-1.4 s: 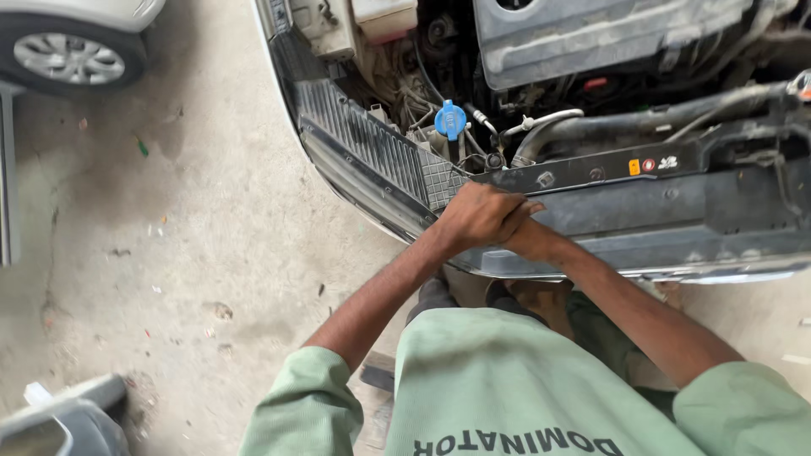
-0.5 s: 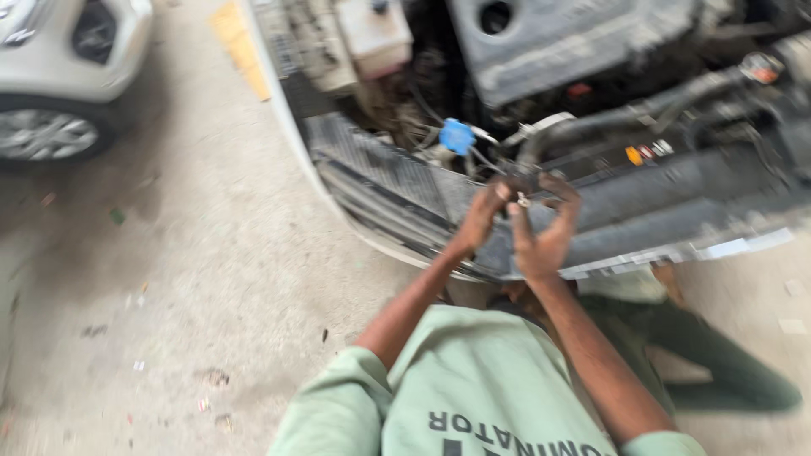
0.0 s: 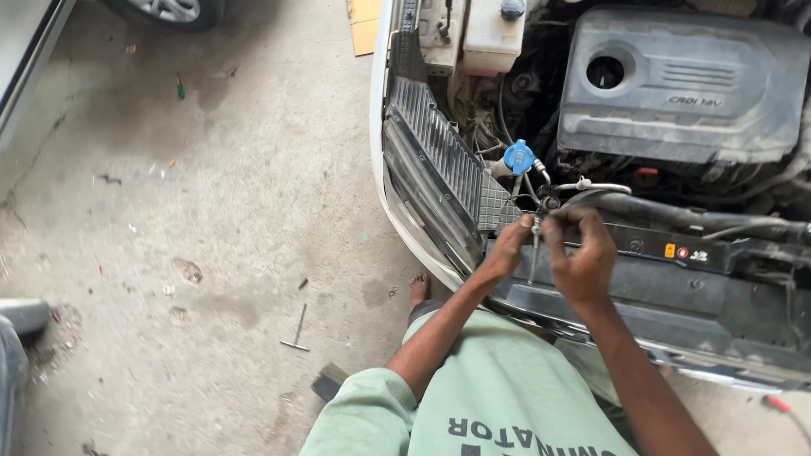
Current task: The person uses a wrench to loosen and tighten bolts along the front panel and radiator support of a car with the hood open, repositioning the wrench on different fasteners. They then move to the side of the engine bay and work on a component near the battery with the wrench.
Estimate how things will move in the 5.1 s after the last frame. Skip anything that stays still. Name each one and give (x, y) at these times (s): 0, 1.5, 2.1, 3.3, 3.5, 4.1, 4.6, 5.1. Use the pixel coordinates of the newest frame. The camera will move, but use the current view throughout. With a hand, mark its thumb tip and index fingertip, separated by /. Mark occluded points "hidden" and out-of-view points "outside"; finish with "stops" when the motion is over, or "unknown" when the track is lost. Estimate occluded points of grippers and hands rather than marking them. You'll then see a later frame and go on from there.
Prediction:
metal T-handle socket wrench: (536, 232) (553, 233) (548, 241) (538, 249) (546, 252) (562, 249) (560, 252) (550, 236)
left hand: (527, 219)/(549, 230) (545, 224)/(564, 238) (545, 233)/(555, 244) (559, 270)/(578, 270) (562, 267)/(569, 278) (578, 248)/(572, 270) (572, 261)/(545, 274) (569, 231)/(577, 259)
right hand: (552, 222)/(559, 217) (549, 258)/(556, 214) (553, 270)/(539, 247) (558, 248)/(574, 232) (557, 254)/(573, 239) (566, 238)/(583, 239) (552, 248)/(558, 260) (541, 227)/(553, 236)

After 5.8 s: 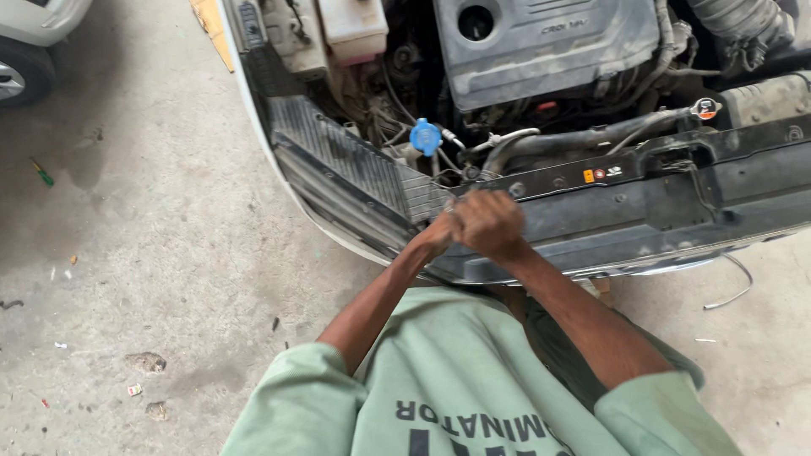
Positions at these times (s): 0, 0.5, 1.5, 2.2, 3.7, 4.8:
metal T-handle socket wrench: (452, 212) (423, 250) (478, 236) (468, 263) (478, 246) (473, 235)
left hand: (480, 217)/(485, 220) (430, 205)/(446, 200) (511, 172)/(502, 199) (457, 282)/(500, 236) (502, 198)/(499, 215) (476, 190)/(476, 228)
right hand: (452, 210)/(463, 213) (429, 245)/(437, 235) (485, 232)/(504, 216) (480, 228)/(480, 228) (485, 272)/(472, 232) (608, 208)/(616, 219)

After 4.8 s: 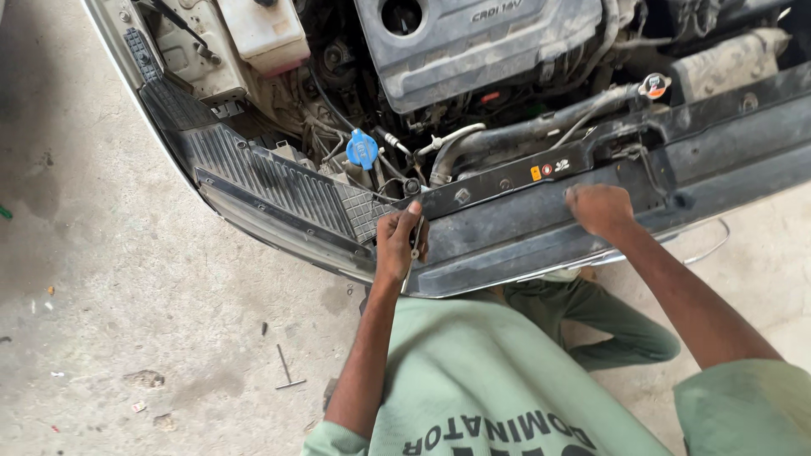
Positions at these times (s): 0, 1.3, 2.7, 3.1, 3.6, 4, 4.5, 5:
metal T-handle socket wrench: (416, 251) (403, 248) (596, 161) (593, 179) (615, 193) (642, 186) (659, 175) (666, 181)
left hand: (412, 203)/(419, 242) (418, 204)/(414, 241) (612, 175)/(612, 151) (613, 193)/(601, 161) (601, 194)/(610, 166) (640, 192)/(643, 165) (655, 191)/(651, 164) (667, 195)/(659, 168)
right hand: (567, 191)/(577, 200) (572, 189)/(583, 181) (579, 181)/(580, 183) (560, 194)/(562, 186) (629, 206)/(637, 168) (648, 154)/(659, 183) (654, 169)/(659, 152) (660, 167)/(663, 146)

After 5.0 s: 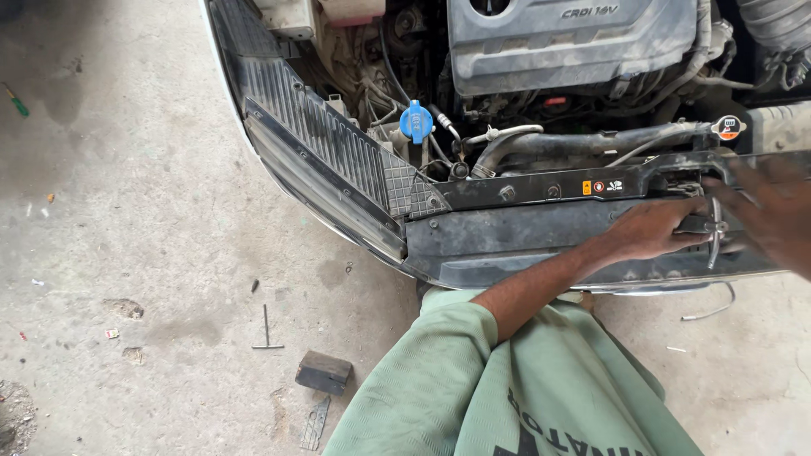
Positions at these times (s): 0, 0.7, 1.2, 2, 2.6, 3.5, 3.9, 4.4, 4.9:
metal T-handle socket wrench: (717, 228) (704, 210) (712, 221) (710, 221) (704, 227) (700, 216) (695, 224) (703, 230) (705, 227)
left hand: (716, 241)/(712, 214) (713, 225)/(710, 205) (716, 237)/(708, 222) (716, 234)/(715, 211) (709, 243)/(711, 235) (715, 241)/(699, 231) (708, 241)/(696, 231) (713, 252)/(705, 241) (712, 249)/(703, 236)
right hand: (711, 213)/(718, 193) (710, 231)/(724, 207) (717, 247)/(717, 196) (696, 207)/(737, 199) (717, 215)/(726, 237) (743, 200)/(748, 164) (714, 213)/(723, 223) (702, 203)/(711, 201) (717, 216)/(721, 184)

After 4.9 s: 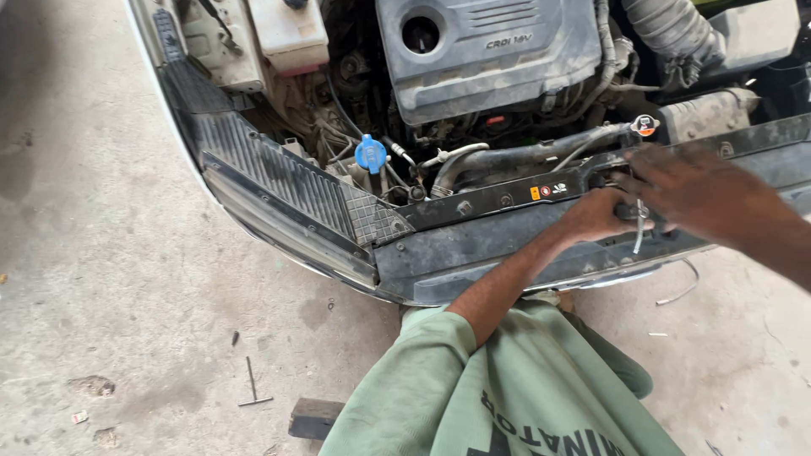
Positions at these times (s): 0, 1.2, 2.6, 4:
metal T-handle socket wrench: (640, 213) (616, 211) (556, 226) hidden
left hand: (652, 232)/(643, 221) (625, 230)/(613, 222) (562, 228)/(555, 227) (563, 196)/(566, 193)
right hand: (644, 201)/(643, 173) (639, 207)/(630, 179) (559, 212)/(578, 205) (579, 268)/(558, 250)

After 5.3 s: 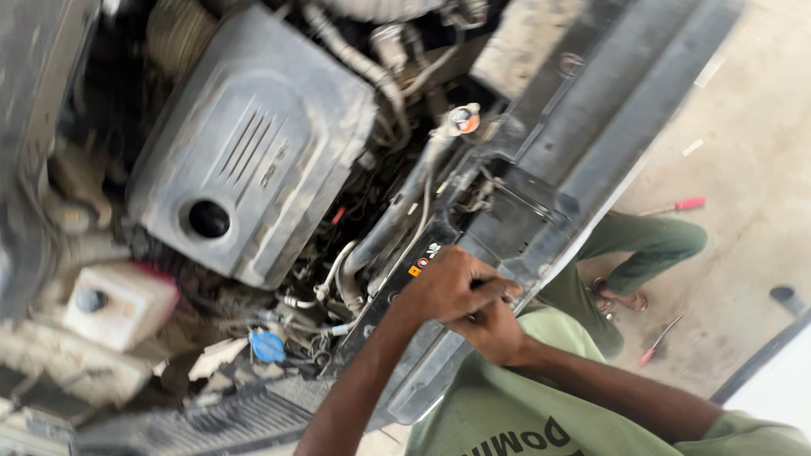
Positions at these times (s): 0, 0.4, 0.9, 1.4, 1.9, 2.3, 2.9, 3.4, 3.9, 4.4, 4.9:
metal T-handle socket wrench: (482, 289) (462, 255) (452, 316) (367, 384) (371, 391) (357, 410) (371, 387) (353, 393) (356, 382) (359, 403) (350, 405)
left hand: (515, 291)/(513, 288) (468, 221)/(482, 222) (314, 402)/(328, 393) (373, 377)/(349, 366) (379, 365)/(357, 356) (370, 360)/(352, 354) (375, 359)/(361, 355) (376, 364)/(360, 354) (379, 372)/(364, 361) (378, 390)/(368, 391) (366, 386)/(346, 384)
right hand: (451, 321)/(450, 303) (447, 271)/(447, 264) (444, 324)/(452, 336) (353, 378)/(383, 389) (357, 381)/(385, 393) (363, 402)/(378, 410) (357, 364)/(386, 376) (331, 390)/(347, 373) (326, 423)/(330, 393) (344, 420)/(353, 404) (309, 455)/(298, 394)

